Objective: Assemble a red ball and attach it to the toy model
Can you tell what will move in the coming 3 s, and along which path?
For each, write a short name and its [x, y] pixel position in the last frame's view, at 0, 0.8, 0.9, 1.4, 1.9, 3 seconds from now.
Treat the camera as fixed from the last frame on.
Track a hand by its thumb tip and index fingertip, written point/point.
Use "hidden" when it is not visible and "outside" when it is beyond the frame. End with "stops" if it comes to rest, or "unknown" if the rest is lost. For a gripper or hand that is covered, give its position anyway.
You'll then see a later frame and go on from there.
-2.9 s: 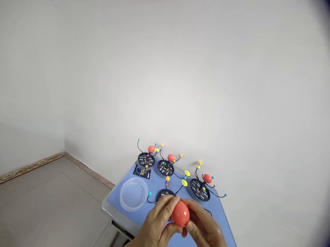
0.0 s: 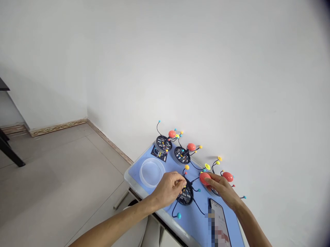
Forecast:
red plastic ball: [205, 179] [198, 181] [197, 181] [197, 182] [196, 182] [194, 181]
left hand: [188, 181]/[187, 190] [166, 206]/[158, 216] [166, 206]/[158, 216] [166, 207]/[156, 212] [165, 206]/[157, 212] [177, 186]/[181, 192]
right hand: [205, 176]/[203, 184] [196, 180]/[201, 188] [196, 180]/[200, 188] [196, 180]/[199, 188] [193, 181]/[199, 190] [194, 185]/[189, 177]

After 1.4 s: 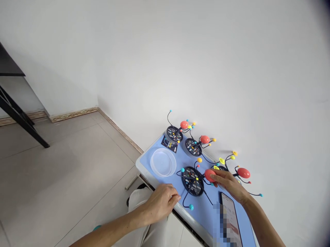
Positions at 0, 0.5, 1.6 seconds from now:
left hand: [177, 196]/[168, 201] [177, 195]/[169, 201] [189, 178]/[193, 184]
right hand: [209, 174]/[211, 181] [207, 174]/[212, 183] [206, 178]/[201, 170]

